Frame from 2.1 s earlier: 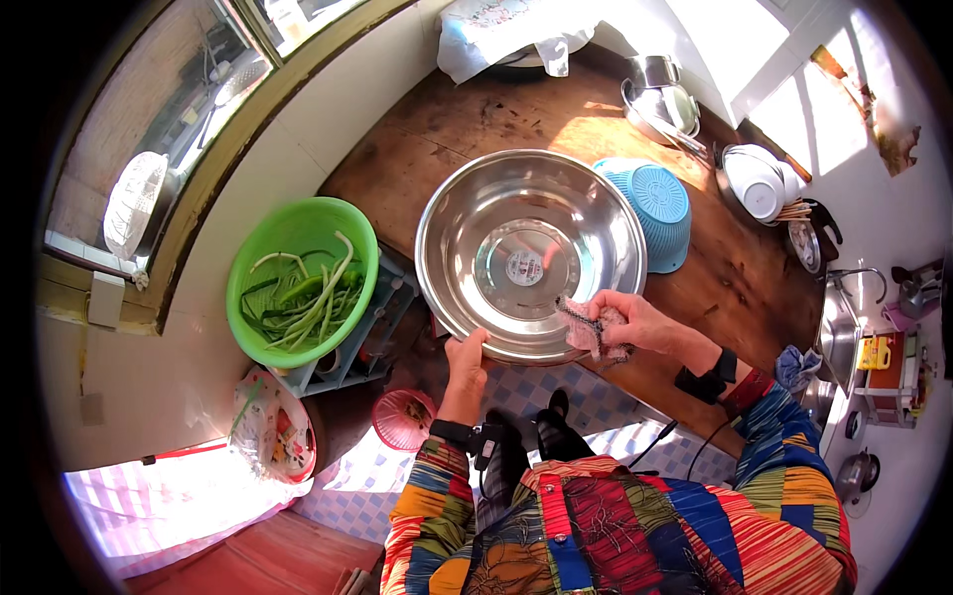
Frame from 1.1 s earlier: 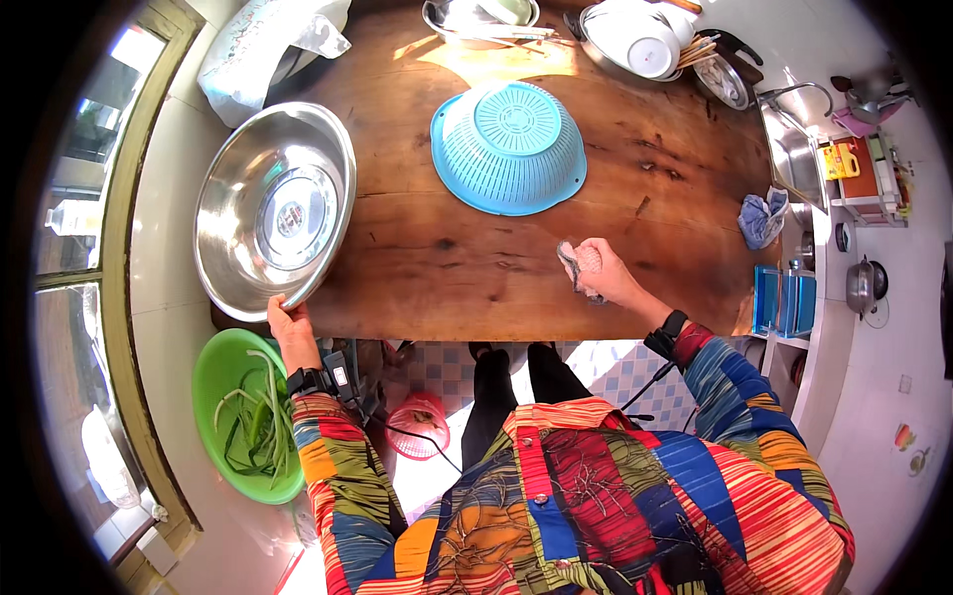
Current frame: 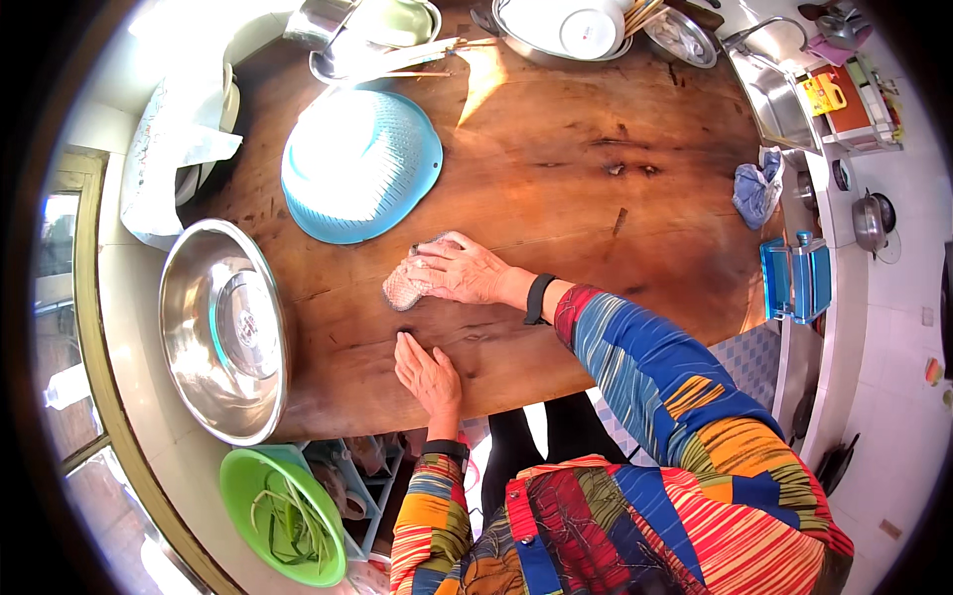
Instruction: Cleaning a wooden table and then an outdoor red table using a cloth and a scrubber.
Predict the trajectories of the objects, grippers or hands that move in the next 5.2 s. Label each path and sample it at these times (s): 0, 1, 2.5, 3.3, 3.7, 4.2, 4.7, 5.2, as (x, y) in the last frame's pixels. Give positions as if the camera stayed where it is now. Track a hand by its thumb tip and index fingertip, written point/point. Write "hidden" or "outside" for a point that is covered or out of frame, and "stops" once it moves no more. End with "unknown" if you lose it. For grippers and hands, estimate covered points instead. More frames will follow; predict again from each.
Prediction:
small pink cloth: (415, 275) (600, 133) (627, 307) (741, 283) (612, 218) (606, 234) stops
left hand: (436, 348)/(405, 332) (431, 355)/(402, 336) (415, 336)/(392, 318) (670, 244)/(672, 233) (608, 216)/(587, 190) (690, 225)/(667, 215) (733, 249)/(714, 243) (736, 251)/(714, 248)
right hand: (436, 274)/(420, 254) (618, 115)/(616, 101) (646, 335)/(634, 323) (756, 310)/(756, 282) (809, 345)/(803, 340) (832, 333)/(828, 329) (831, 242)/(828, 232) (769, 206)/(763, 192)

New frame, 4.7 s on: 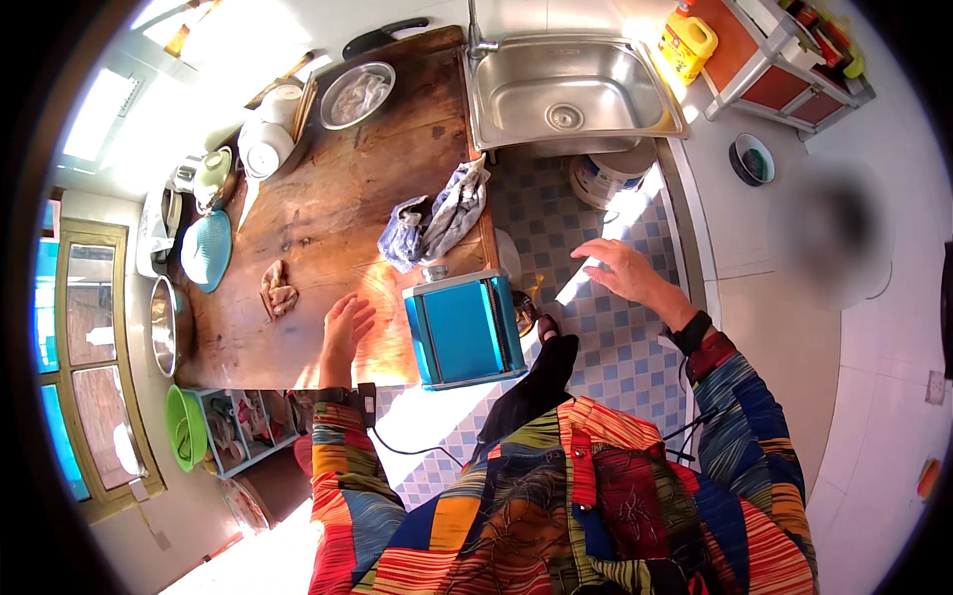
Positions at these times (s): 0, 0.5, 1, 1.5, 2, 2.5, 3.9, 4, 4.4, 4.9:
blue and grey towel: (432, 219) (427, 214) (427, 231) (346, 236) (358, 170) (410, 211) (321, 164) (321, 159) (433, 170) (442, 125)
left hand: (355, 295)/(358, 290) (365, 297)/(362, 294) (420, 318)/(373, 310) (425, 318)/(377, 307) (423, 322)/(374, 311) (421, 314)/(374, 308) (344, 283)/(344, 283) (344, 254)/(345, 254) (362, 140)/(366, 155) (384, 123)/(372, 130)
right hand: (593, 268)/(583, 252) (453, 237)/(427, 224) (437, 259)/(411, 253) (343, 256)/(322, 254) (357, 176)/(341, 170) (401, 211)/(397, 216) (325, 175)/(311, 168) (329, 174)/(314, 166) (448, 184)/(432, 192) (441, 159)/(426, 165)

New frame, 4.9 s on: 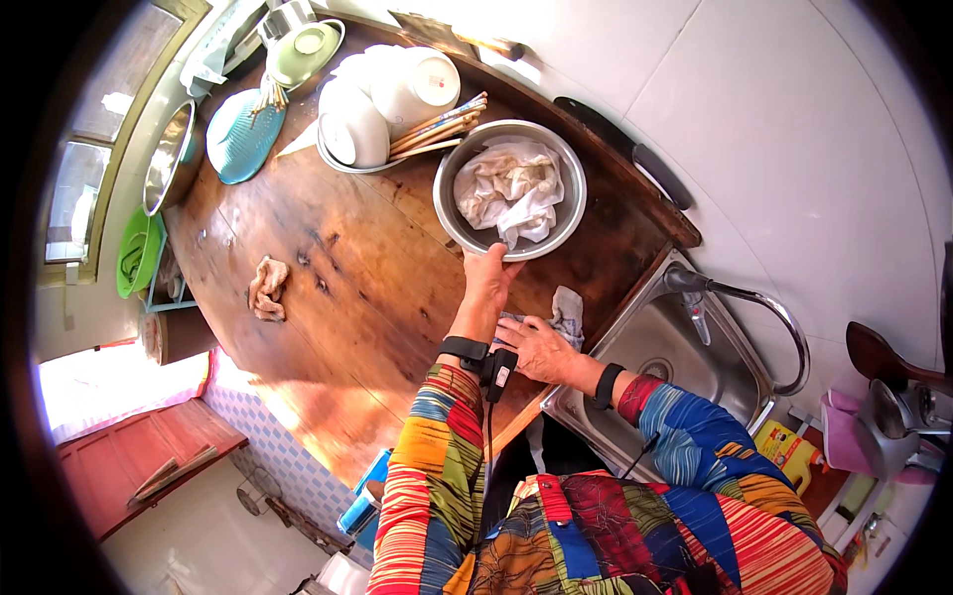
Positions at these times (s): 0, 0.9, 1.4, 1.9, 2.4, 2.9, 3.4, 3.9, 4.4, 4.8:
blue and grey towel: (551, 320) (550, 272) (561, 212) (616, 239) (539, 348) (544, 417) (623, 388) (614, 274) (498, 426) (613, 299)
metal bowl holding white cloth: (509, 190) (420, 262) (441, 257) (455, 253) (470, 245) stops
left hand: (506, 241)/(490, 222) (411, 331)/(395, 311) (425, 320)/(409, 301) (443, 301)/(428, 281) (449, 294)/(437, 273) (448, 306)/(444, 298) (506, 359)/(507, 345) (500, 380)/(503, 369) (441, 389)/(440, 376) (455, 401)/(457, 387)
right hand: (511, 354)/(493, 344) (484, 252)/(471, 233) (548, 254)/(540, 221) (620, 249)/(620, 221) (541, 385)/(529, 362) (554, 444)/(550, 441) (640, 373)/(646, 352) (608, 295)/(614, 272) (500, 438)/(488, 414) (630, 305)/(634, 266)

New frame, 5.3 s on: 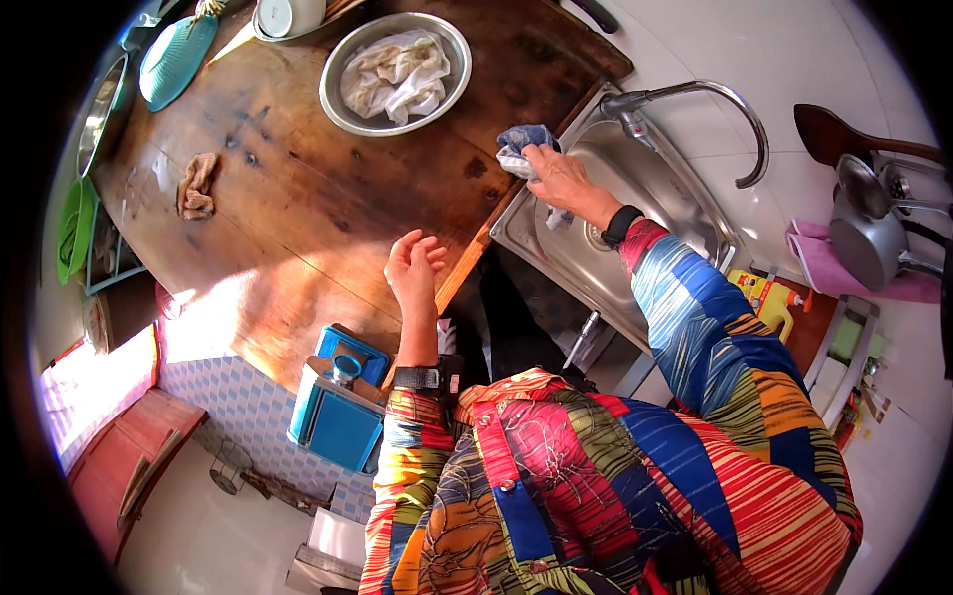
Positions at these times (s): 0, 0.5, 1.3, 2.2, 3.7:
blue and grey towel: (530, 159) (471, 282) (486, 226) (508, 193) (412, 251)
left hand: (418, 238)/(421, 226) (404, 227)/(414, 225) (432, 216)/(454, 208) (452, 194)/(468, 190) (361, 237)/(372, 236)
right hand: (529, 180)/(523, 156) (480, 253)/(467, 259) (549, 205)/(532, 190) (558, 158)/(553, 146) (543, 182)/(530, 180)

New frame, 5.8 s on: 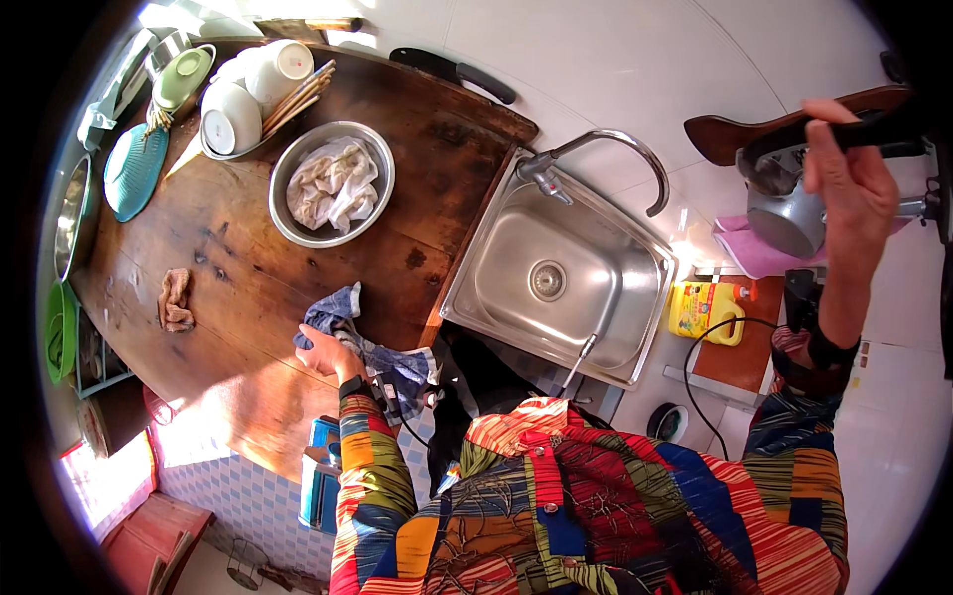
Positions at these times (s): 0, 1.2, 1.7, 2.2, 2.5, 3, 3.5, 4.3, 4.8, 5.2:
blue and grey towel: (354, 339) (365, 300) stops
long thin black brush: (834, 134) (501, 176) (452, 272) (453, 285) (472, 231) (460, 257) (487, 285) (542, 281) (571, 257) (527, 225)
left hand: (300, 316)/(304, 335) (485, 196)/(479, 192) (431, 304)/(428, 296) (436, 316)/(433, 307) (452, 272)/(446, 269) (438, 299)/(434, 292) (456, 324)/(466, 335) (453, 325)/(456, 323) (501, 299)/(498, 293) (521, 275)/(508, 249)
right hand: (728, 139)/(714, 113) (557, 298)/(552, 281) (536, 292)/(529, 282) (539, 274)/(531, 266) (531, 273)/(524, 265) (519, 274)/(513, 268) (493, 294)/(481, 300) (536, 268)/(535, 274) (564, 255)/(558, 262) (526, 241)/(513, 241)

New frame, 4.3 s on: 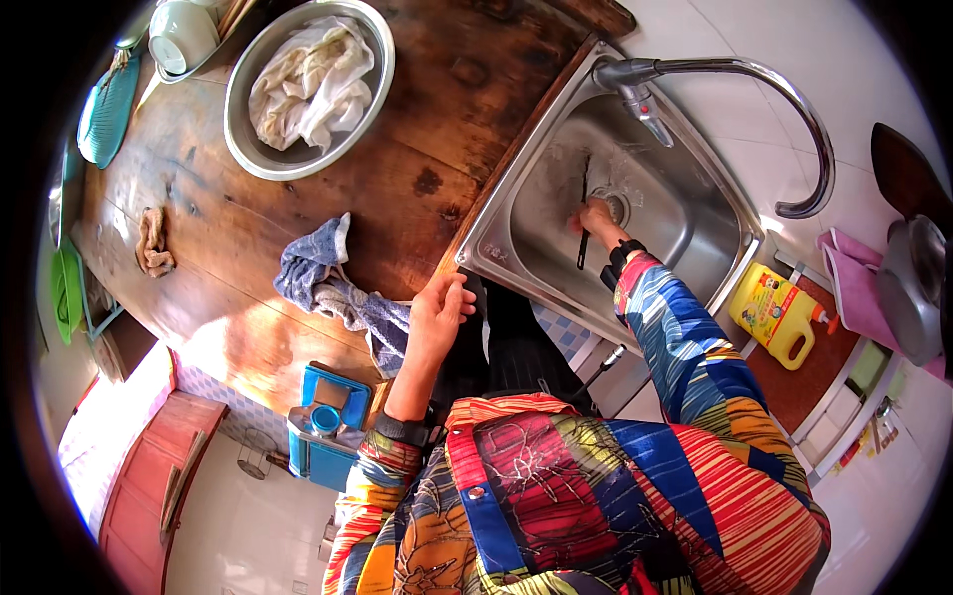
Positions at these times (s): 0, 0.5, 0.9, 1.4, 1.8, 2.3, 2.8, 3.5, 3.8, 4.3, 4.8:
blue and grey towel: (340, 290) (340, 290) (340, 290) (340, 290) (340, 290) (340, 290) (340, 290) (340, 290) (340, 290) (340, 290) (316, 284)
long thin black brush: (584, 211) (625, 201) (572, 160) (546, 76) (468, 212) (462, 180) (436, 271) (469, 212) (477, 199) (580, 189) (542, 194)
left hand: (459, 279)/(465, 273) (524, 254)/(523, 241) (554, 228)/(541, 190) (511, 107)/(509, 98) (435, 264)/(431, 249) (423, 235)/(420, 219) (407, 324)/(403, 310) (438, 265)/(434, 244) (452, 264)/(447, 242) (499, 252)/(484, 215) (331, 247)/(302, 238)
right hand: (579, 195)/(577, 201) (617, 199)/(607, 202) (568, 183)/(551, 176) (566, 226)/(553, 222) (561, 221)/(549, 219) (584, 223)/(571, 220) (575, 227)/(561, 224) (597, 233)/(585, 229) (577, 219)/(564, 219) (567, 157)/(564, 140) (569, 227)/(555, 216)

